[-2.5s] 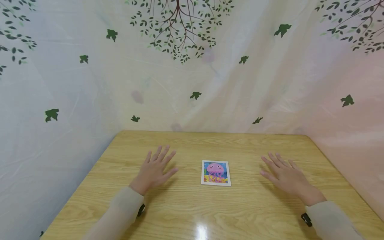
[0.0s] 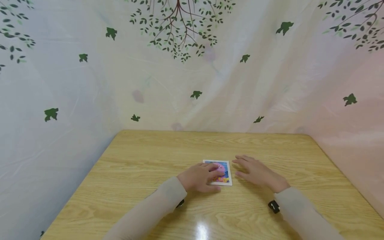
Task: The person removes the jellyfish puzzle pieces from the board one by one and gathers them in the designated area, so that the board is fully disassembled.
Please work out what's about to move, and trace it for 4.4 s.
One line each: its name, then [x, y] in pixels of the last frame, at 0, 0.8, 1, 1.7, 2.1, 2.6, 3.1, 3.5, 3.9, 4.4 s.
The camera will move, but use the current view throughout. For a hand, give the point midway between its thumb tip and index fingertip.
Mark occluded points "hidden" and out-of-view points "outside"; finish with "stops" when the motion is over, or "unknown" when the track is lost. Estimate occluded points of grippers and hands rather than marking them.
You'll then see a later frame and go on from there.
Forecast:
blue and pink corner puzzle piece: [224, 165] [224, 165] [224, 165] [224, 165] [224, 165] [232, 164] [260, 166] [271, 167] stops
right hand: [235, 167] [226, 167] [226, 167] [226, 167] [227, 165] [233, 163] [260, 165] [272, 166] stops

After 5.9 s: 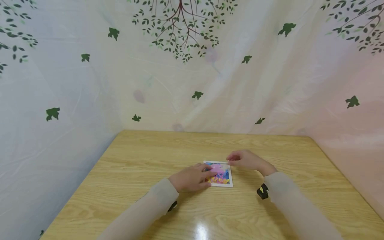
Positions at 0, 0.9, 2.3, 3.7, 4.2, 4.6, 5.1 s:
pink jellyfish face puzzle piece: [217, 166] [217, 166] [218, 164] [261, 169] stops
left hand: [215, 178] [215, 178] [215, 179] [215, 179] [214, 179] [218, 184] [218, 186]
right hand: [228, 162] [220, 166] [219, 163] [260, 168] [257, 163] [244, 162] [222, 163]

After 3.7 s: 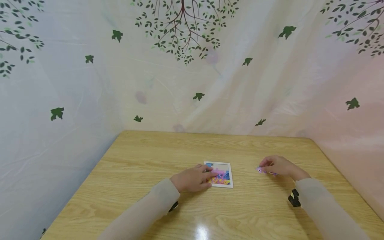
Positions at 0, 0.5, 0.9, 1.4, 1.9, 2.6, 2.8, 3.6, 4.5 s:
light blue corner puzzle piece: [209, 165] [209, 165] [209, 165] [209, 165] [209, 165] [209, 166] [209, 166] [209, 165] [242, 165]
left hand: [215, 179] [215, 179] [218, 184] stops
right hand: [261, 169] [258, 164] [244, 163] [222, 163] [214, 164] [212, 167] [212, 167] [212, 164] [241, 162]

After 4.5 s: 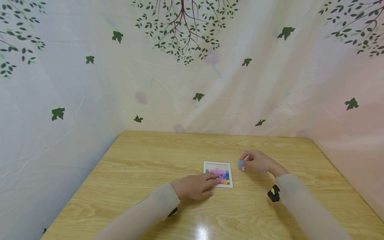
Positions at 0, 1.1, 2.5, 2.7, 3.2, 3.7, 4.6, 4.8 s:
light blue corner puzzle piece: [242, 165] [249, 168] stops
pink and dark blue edge puzzle piece: [225, 175] [225, 175] [225, 173] [225, 173] [226, 173] [226, 172] [234, 169] [246, 172]
right hand: [241, 162] [242, 164] [228, 174] [228, 173] [227, 172] [227, 172] [236, 168] [248, 170]

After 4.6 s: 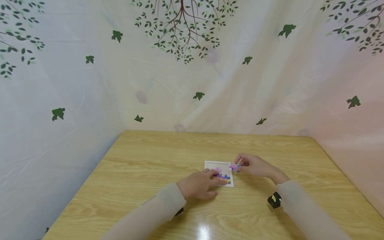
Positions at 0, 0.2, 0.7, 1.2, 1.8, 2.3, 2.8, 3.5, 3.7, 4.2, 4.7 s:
pink and dark blue edge puzzle piece: [235, 168] [247, 171] [274, 178] [276, 180] stops
left hand: [223, 187] [223, 187] [222, 187] [222, 187] [222, 187] [221, 186] [214, 186] stops
right hand: [237, 167] [249, 169] [275, 176] [277, 178] [277, 178] [276, 178] [274, 175] [238, 169] [227, 169] [218, 171] [218, 172]

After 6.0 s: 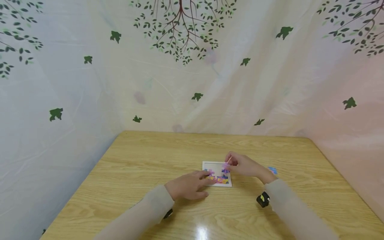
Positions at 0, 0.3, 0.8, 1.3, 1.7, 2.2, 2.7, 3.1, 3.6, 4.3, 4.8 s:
pink and purple tentacle puzzle piece: [226, 168] [238, 171] [257, 176] [262, 178] stops
right hand: [226, 165] [238, 167] [257, 174] [261, 177] [261, 177] [259, 174] [244, 172] [227, 172] [213, 172] stops

